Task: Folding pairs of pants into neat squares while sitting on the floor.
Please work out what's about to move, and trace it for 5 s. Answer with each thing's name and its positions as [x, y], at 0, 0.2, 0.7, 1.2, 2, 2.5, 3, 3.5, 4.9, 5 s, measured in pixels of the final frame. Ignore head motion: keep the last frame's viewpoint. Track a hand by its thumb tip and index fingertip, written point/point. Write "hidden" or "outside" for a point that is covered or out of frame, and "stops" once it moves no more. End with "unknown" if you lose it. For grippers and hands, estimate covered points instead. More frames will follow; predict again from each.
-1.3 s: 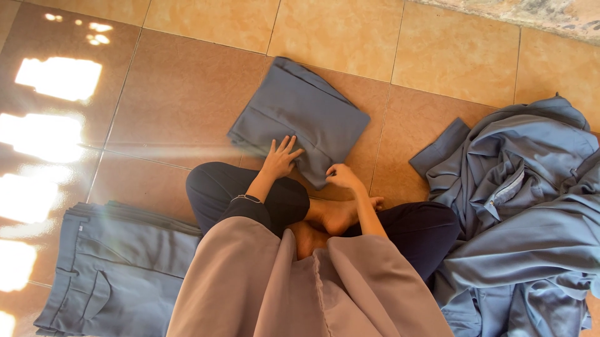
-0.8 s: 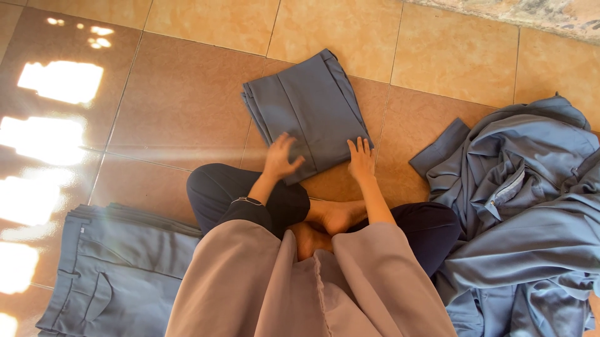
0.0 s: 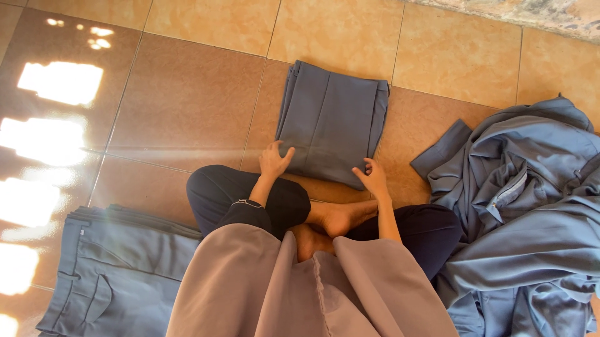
folded gray-blue pants: [332, 124] [332, 124] [332, 121] [332, 124] [367, 120] [355, 123] [354, 122] [336, 134] [334, 136] [335, 139]
left hand: [295, 149]/[283, 142] [292, 156]/[278, 144] [300, 149]/[289, 142] [295, 148]/[284, 148] [354, 176]/[358, 145] [346, 168]/[342, 162] [306, 154]/[292, 144] [285, 171]/[279, 162] [300, 127]/[291, 132] [306, 127]/[294, 134]
right hand: [351, 169]/[364, 160] [354, 163]/[368, 160] [350, 153]/[367, 149] [349, 161]/[365, 156] [367, 132]/[390, 116] [300, 160]/[306, 153] [371, 162]/[387, 154] [358, 169]/[380, 161] [363, 149]/[370, 146] [362, 136]/[366, 142]

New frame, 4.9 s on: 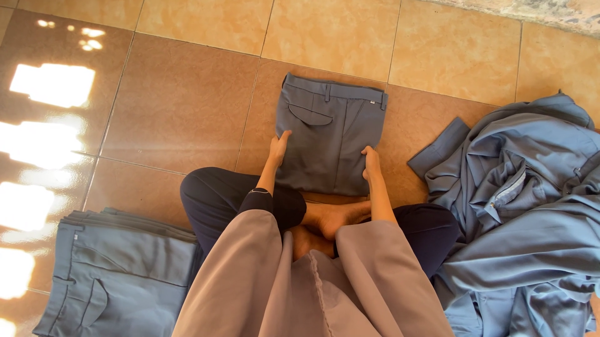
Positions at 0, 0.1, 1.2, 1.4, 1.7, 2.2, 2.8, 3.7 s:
folded gray-blue pants: [330, 137] [330, 140] [261, 172] [204, 197] [101, 253] [124, 281] [126, 280] [116, 288]
left hand: [295, 128]/[286, 133] [301, 129]/[289, 135] [175, 191]/[190, 177] [113, 243]/[132, 220] outside/[43, 317] [97, 335]/[126, 332] [148, 319]/[143, 321] [137, 296]/[111, 310]
right hand: [359, 150]/[366, 146] [357, 137]/[362, 142] [315, 154]/[318, 144] [259, 165]/[261, 151] [159, 207]/[151, 189] [148, 244]/[159, 224] [161, 240]/[151, 223] [138, 287]/[124, 262]

